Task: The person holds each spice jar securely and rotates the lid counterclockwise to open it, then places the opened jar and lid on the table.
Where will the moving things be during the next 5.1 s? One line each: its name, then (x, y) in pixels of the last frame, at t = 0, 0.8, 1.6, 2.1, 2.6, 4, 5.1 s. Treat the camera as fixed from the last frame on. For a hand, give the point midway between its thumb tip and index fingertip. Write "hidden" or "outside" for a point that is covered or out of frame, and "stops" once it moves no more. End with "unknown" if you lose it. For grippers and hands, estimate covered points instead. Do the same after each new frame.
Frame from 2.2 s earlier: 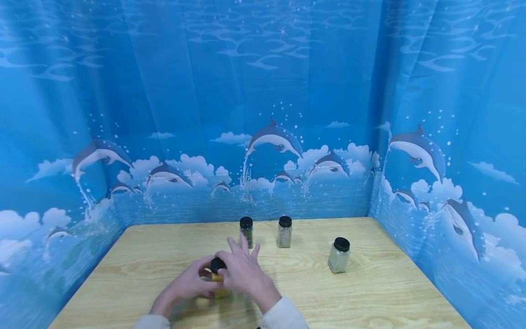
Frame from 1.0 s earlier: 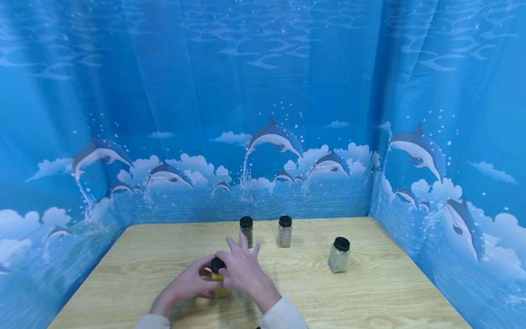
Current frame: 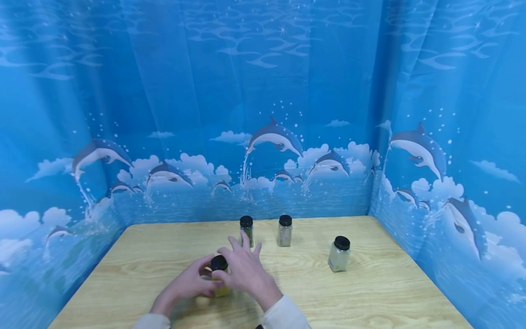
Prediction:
black lid of yellow spice jar: (219, 263) (219, 264) (219, 263) (218, 264) (216, 264) (215, 264) (224, 252)
right hand: (214, 264) (215, 266) (215, 264) (214, 265) (213, 265) (210, 266) (215, 249)

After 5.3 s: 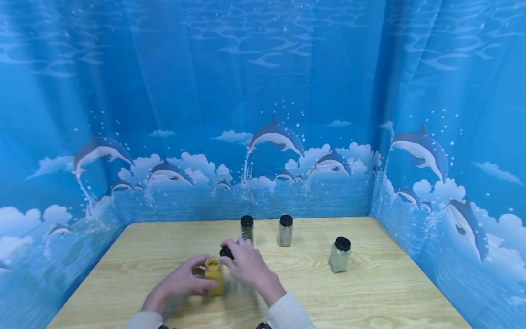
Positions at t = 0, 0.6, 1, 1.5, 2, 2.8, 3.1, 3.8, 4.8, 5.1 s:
glass jar of yellow spice: (215, 279) (209, 276) (206, 275) (204, 275) stops
black lid of yellow spice jar: (227, 252) (230, 257) (229, 268) (224, 278) (225, 283) (220, 296) (210, 301) (204, 306) stops
left hand: (214, 272) (205, 269) (202, 269) (200, 268) (199, 269) (199, 270) (200, 270) (201, 270) (200, 259) (207, 245)
right hand: (219, 252) (222, 260) (224, 270) (217, 280) (221, 286) (220, 302) (213, 308) (205, 313) (236, 262) (248, 253)

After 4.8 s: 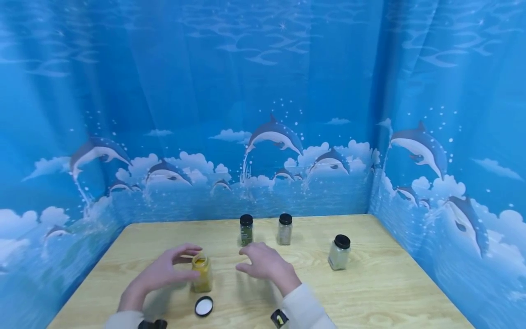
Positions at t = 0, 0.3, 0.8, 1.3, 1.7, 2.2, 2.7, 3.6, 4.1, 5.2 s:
glass jar of green herbs: (247, 232) (247, 232) (247, 232) (247, 232) (246, 233) (247, 234) (251, 241) (252, 259) (251, 263) (249, 273)
black lid of green herb jar: (246, 219) (246, 219) (246, 219) (246, 219) (246, 219) (247, 221) (250, 229) (251, 244) (251, 248) (247, 257)
left hand: (200, 259) (206, 245) (231, 232) (242, 223) (245, 225) (248, 229) (252, 238) (253, 256) (251, 262) (248, 270)
right hand: (236, 262) (248, 252) (260, 232) (262, 230) (263, 229) (262, 229) (263, 231) (263, 239) (260, 244) (247, 253)

